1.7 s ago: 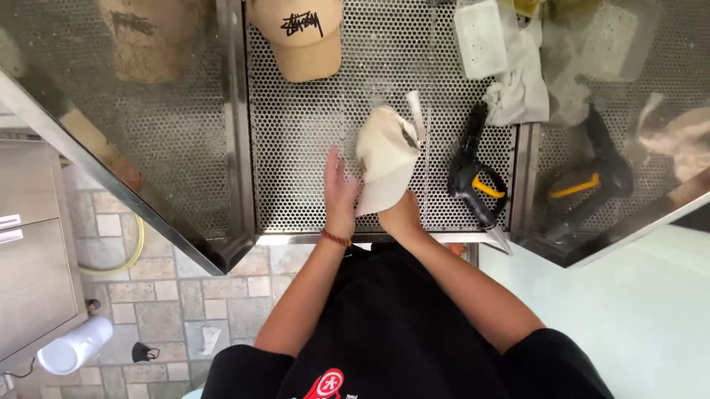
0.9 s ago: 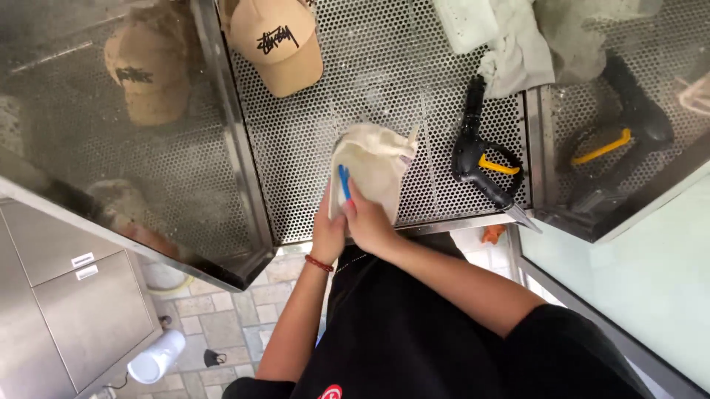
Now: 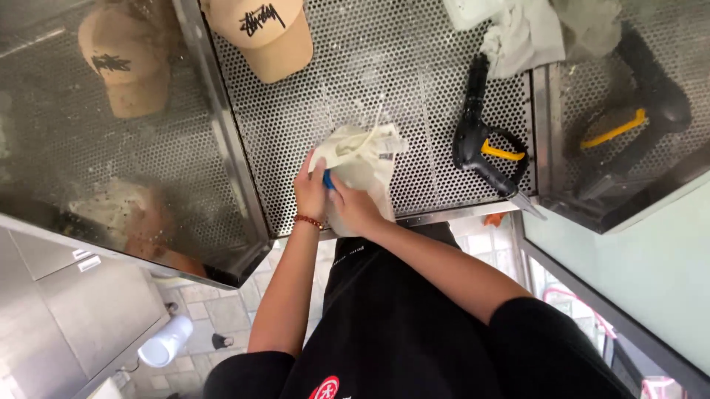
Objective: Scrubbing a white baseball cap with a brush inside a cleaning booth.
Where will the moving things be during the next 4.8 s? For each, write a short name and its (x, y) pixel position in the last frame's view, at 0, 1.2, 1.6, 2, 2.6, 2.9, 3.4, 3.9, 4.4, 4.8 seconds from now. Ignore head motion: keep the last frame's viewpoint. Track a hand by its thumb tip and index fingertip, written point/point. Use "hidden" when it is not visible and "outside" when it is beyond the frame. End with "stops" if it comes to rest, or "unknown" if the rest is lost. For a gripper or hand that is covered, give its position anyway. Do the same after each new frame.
white baseball cap: (362, 168) (385, 179) (384, 173) (379, 172) (363, 181) (356, 179) (360, 177) (361, 180) (364, 177) (367, 153)
blue and red scrub brush: (328, 180) (345, 158) (335, 168) (350, 167) (350, 161) (346, 158) (339, 149) (334, 143) (331, 147) (327, 159)
left hand: (323, 164)/(314, 151) (326, 169)/(347, 159) (323, 164)/(338, 158) (329, 168)/(342, 160) (311, 174)/(321, 155) (299, 169)/(326, 150) (301, 167)/(333, 155) (310, 174)/(336, 155) (303, 171)/(331, 151) (299, 166)/(327, 146)
right hand: (330, 195)/(331, 174) (345, 175)/(349, 156) (341, 184)/(343, 159) (351, 187)/(354, 160) (346, 155)/(359, 150) (336, 156)/(351, 151) (342, 151)/(359, 156) (345, 130)/(358, 145) (348, 130)/(355, 145) (343, 149)/(348, 160)

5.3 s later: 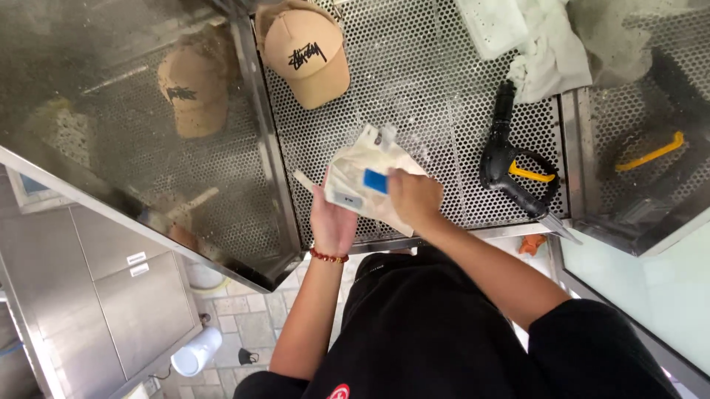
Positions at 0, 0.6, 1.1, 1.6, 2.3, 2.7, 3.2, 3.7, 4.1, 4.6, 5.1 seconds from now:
white baseball cap: (373, 177) (377, 170) (374, 173) (381, 171) (394, 174) (388, 174) (372, 197) (383, 184) (376, 178) (367, 177) (353, 191)
blue and red scrub brush: (378, 182) (372, 205) (393, 198) (343, 202) (352, 204) (355, 200) (415, 198) (341, 219) (319, 210) (349, 208) (356, 211)
left hand: (312, 182)/(337, 159) (310, 188)/(314, 162) (301, 190)/(309, 161) (316, 189)/(320, 162) (323, 195)/(329, 169) (324, 199)/(333, 169) (335, 203)/(333, 189) (355, 221)/(355, 192) (366, 219)/(363, 206) (351, 217)/(341, 183) (300, 200)/(317, 197)
right hand: (380, 181)/(390, 188) (378, 196)/(382, 199) (404, 188)/(410, 200) (357, 187)/(365, 195) (365, 189)/(376, 199) (369, 186)/(376, 193) (424, 186)/(433, 200) (346, 236)/(338, 200) (330, 225)/(322, 197) (357, 227)/(351, 195) (360, 227)/(355, 197)

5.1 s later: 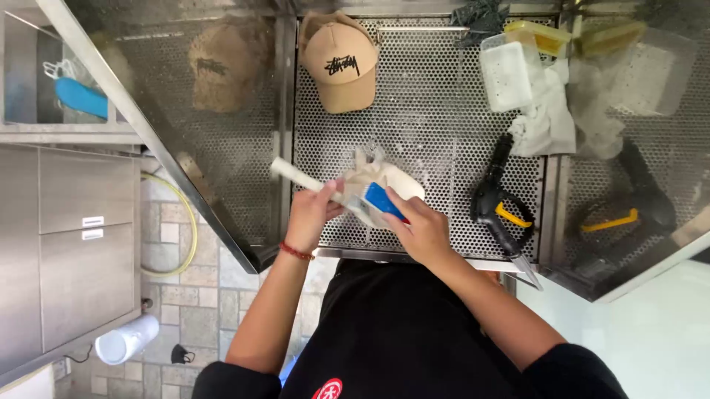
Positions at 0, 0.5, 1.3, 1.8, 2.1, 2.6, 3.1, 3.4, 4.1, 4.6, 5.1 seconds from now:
white baseball cap: (379, 186) (395, 197) (388, 190) (389, 179) (396, 177) (384, 185) (395, 181) (400, 184) (394, 204) (367, 221) (390, 242)
blue and red scrub brush: (384, 202) (347, 205) (362, 203) (366, 201) (336, 196) (340, 198) (348, 194) (354, 196) (383, 173) (385, 206) (418, 171)
left hand: (330, 182)/(343, 185) (319, 197)/(349, 187) (306, 201)/(362, 183) (283, 201)/(351, 173) (324, 188)/(363, 173) (325, 188)/(362, 182) (295, 189)/(355, 168) (302, 192)/(354, 169) (364, 194)/(368, 181) (377, 181)/(366, 171) (401, 234)/(412, 208)
right hand: (383, 217)/(387, 189) (352, 220)/(351, 193) (365, 215)/(366, 204) (371, 216)/(367, 189) (347, 213)/(340, 202) (343, 211)/(341, 185) (350, 209)/(351, 181) (360, 212)/(360, 185) (377, 197)/(380, 175) (368, 231)/(364, 194) (401, 203)/(404, 183)

